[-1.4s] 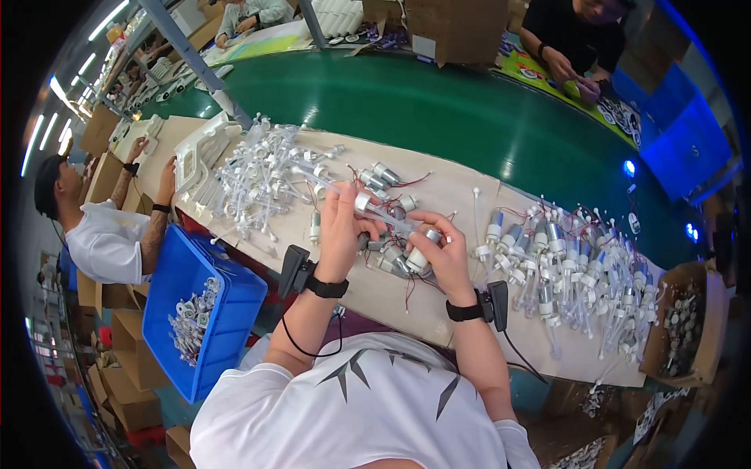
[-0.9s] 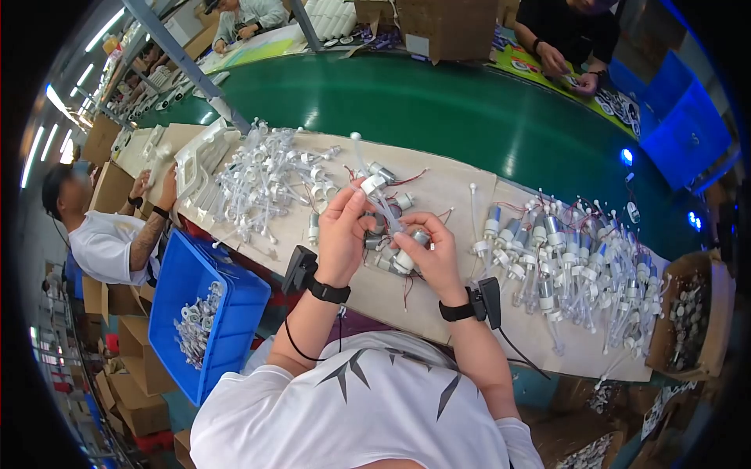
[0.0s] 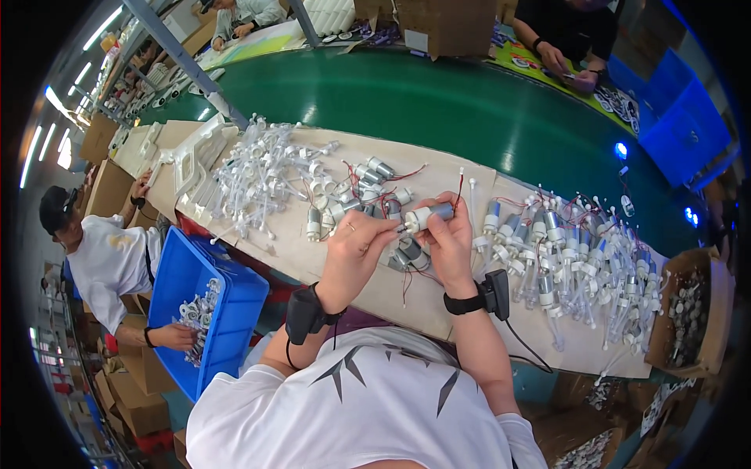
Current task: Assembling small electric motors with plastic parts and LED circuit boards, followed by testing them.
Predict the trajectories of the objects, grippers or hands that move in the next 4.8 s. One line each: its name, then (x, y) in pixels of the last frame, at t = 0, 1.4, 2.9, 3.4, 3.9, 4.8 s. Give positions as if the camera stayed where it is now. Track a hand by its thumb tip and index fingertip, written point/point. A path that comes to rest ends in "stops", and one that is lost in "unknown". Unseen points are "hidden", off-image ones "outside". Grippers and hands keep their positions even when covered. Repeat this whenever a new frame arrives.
silver pump motor with white cap and wires: (428, 216) (431, 214) (476, 202) stops
clear tube with white plastic fitting: (394, 229) (402, 223) hidden hidden hidden (464, 226)
left hand: (391, 235)/(396, 222) (401, 224)/(400, 220) (332, 221)/(332, 210) (260, 242)/(259, 234) (231, 222)/(224, 214) (254, 173)/(245, 160)
right hand: (432, 213)/(439, 197) (425, 215)/(436, 198) (450, 222)/(452, 202) (454, 211)/(457, 191) (433, 255)/(430, 233) (418, 246)/(423, 233)

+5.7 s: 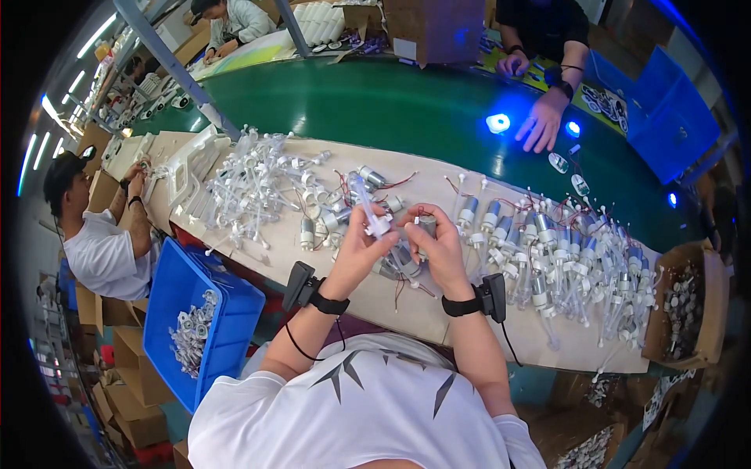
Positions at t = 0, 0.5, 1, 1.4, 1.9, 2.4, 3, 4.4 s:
silver pump motor with white cap and wires: (425, 227) (420, 236) (436, 240) (438, 223) (429, 225) (427, 226) (436, 225) (503, 209)
clear tube with white plastic fitting: (373, 218) (386, 222) (408, 239) (404, 256) (400, 259) (399, 257) (409, 264) hidden
left hand: (390, 230)/(378, 211) (389, 246)/(376, 209) (393, 243)/(401, 229) (399, 239)/(401, 229) (401, 238)/(401, 229) (400, 239)/(399, 232) (405, 237)/(405, 231) (481, 138)/(478, 134)
right hand: (409, 226)/(412, 211) (398, 239)/(404, 223) (429, 219)/(424, 212) (458, 203)/(438, 212) (439, 208)/(430, 212) (430, 212)/(427, 214) (448, 208)/(439, 210) (520, 205)/(512, 203)

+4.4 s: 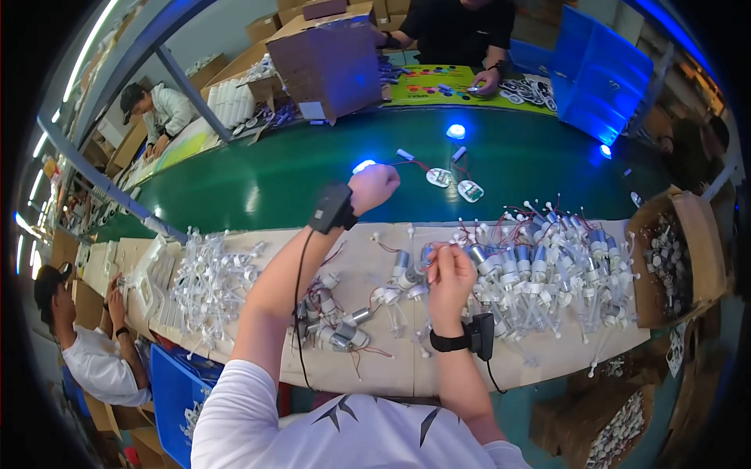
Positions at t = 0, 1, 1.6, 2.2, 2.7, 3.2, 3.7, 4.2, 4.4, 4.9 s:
silver pump motor with white cap and wires: (427, 258) (420, 296) hidden hidden hidden hidden hidden hidden hidden hidden
circuit board in white cover with wired blue LED: (439, 177) (370, 183) (308, 234) (298, 293) (301, 298) (302, 299) (302, 299) (304, 297) (306, 298) (302, 303)
left hand: (396, 184)/(394, 180) (373, 189)/(359, 167) (311, 216)/(317, 213) (310, 278)/(318, 268) (321, 294)/(319, 281) (321, 297)/(322, 282) (324, 295)/(321, 289) (324, 293)/(319, 290) (323, 294)/(320, 290) (317, 303)/(315, 296)
right hand: (446, 246)/(437, 246) (424, 249)/(429, 251) (348, 248)/(350, 245) (331, 283)/(331, 283) (331, 289)/(332, 288) (332, 290)/(331, 288) (329, 294)/(330, 291) (329, 292)/(330, 290) (330, 292)/(332, 291) (322, 300)/(321, 298)

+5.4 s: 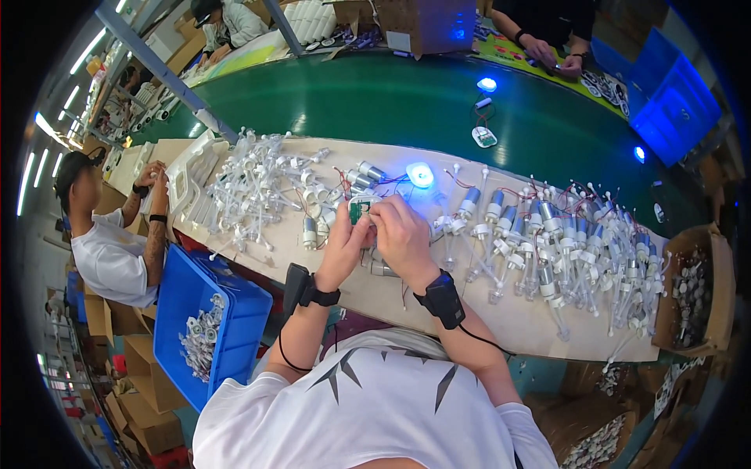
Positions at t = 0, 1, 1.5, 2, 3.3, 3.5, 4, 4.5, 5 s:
silver pump motor with white cap and wires: hidden (413, 210) (406, 153) (397, 109) (304, 98) stops
clear tube with white plastic fitting: hidden (447, 226) (446, 223) (425, 168) (308, 109) stops
circuit board in white cover with wired blue LED: (363, 210) (370, 167) (368, 87) (363, 47) (287, 107) stops
silver pump motor with white cap and wires: (417, 241) (417, 241) (417, 241) (417, 241) (418, 220) (418, 191) (432, 178) (424, 178) (416, 180)
left hand: (366, 218)/(365, 212) (367, 176)/(370, 169) (363, 88)/(368, 89) (364, 51)/(364, 55) (281, 218)/(285, 212) (269, 234)/(268, 226) (258, 216)/(255, 206) (242, 172)/(242, 164) (249, 158)/(242, 157)
right hand: (376, 215)/(378, 213) (454, 193)/(459, 186) unknown

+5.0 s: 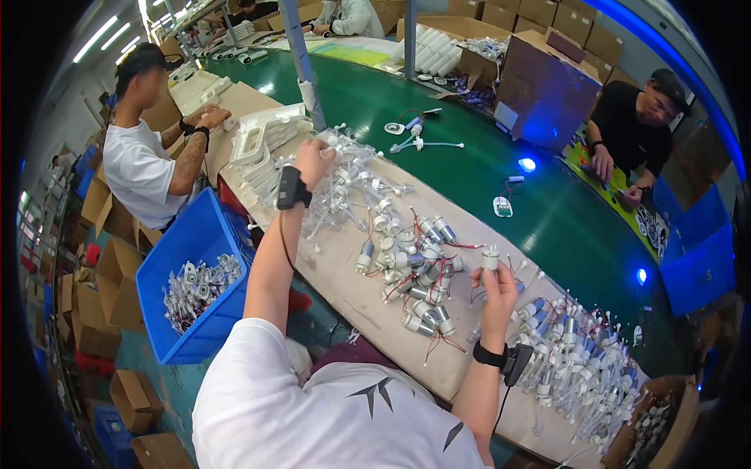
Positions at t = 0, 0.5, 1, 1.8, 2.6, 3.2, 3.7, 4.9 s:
silver pump motor with white cap and wires: (493, 262) (487, 260) (486, 261) (442, 269) (452, 273) (445, 275) (447, 277) (451, 278)
clear tube with white plastic fitting: hidden (335, 160) (307, 171) (398, 260) (393, 259) (386, 250) (386, 250) (396, 241)
left hand: (331, 153)/(324, 148) (343, 163)/(335, 158) (304, 142)/(314, 153) (424, 263)/(422, 259) (428, 269)/(432, 263) (416, 253)/(419, 251) (418, 263)/(419, 257) (427, 261)/(425, 256)

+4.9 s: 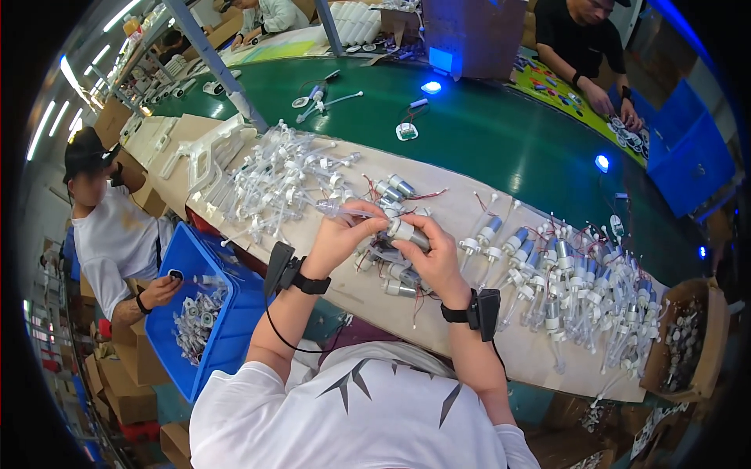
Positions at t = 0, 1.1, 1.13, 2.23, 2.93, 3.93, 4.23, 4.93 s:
silver pump motor with white cap and wires: (407, 232) (473, 200) (476, 199) hidden hidden hidden hidden hidden
clear tube with white plastic fitting: (349, 212) (409, 204) (410, 203) (466, 248) (466, 248) hidden hidden hidden
circuit board in white cover with wired blue LED: (406, 131) (406, 131) (406, 131) (383, 128) (414, 132) (424, 198) (428, 198) (435, 198)
left hand: (383, 223)/(381, 218) (440, 209)/(439, 203) (442, 210)/(441, 202) (393, 129)/(375, 127) (416, 143)/(416, 114) (428, 205)/(424, 192) (428, 204)/(427, 194) (433, 202)/(436, 196)
right hand: (395, 244)/(404, 223) (521, 165)/(513, 152) (521, 163)/(515, 152) (470, 199)/(473, 198) (470, 200)/(470, 197) (439, 208)/(441, 208) (439, 208)/(442, 208) (447, 207)/(449, 207)

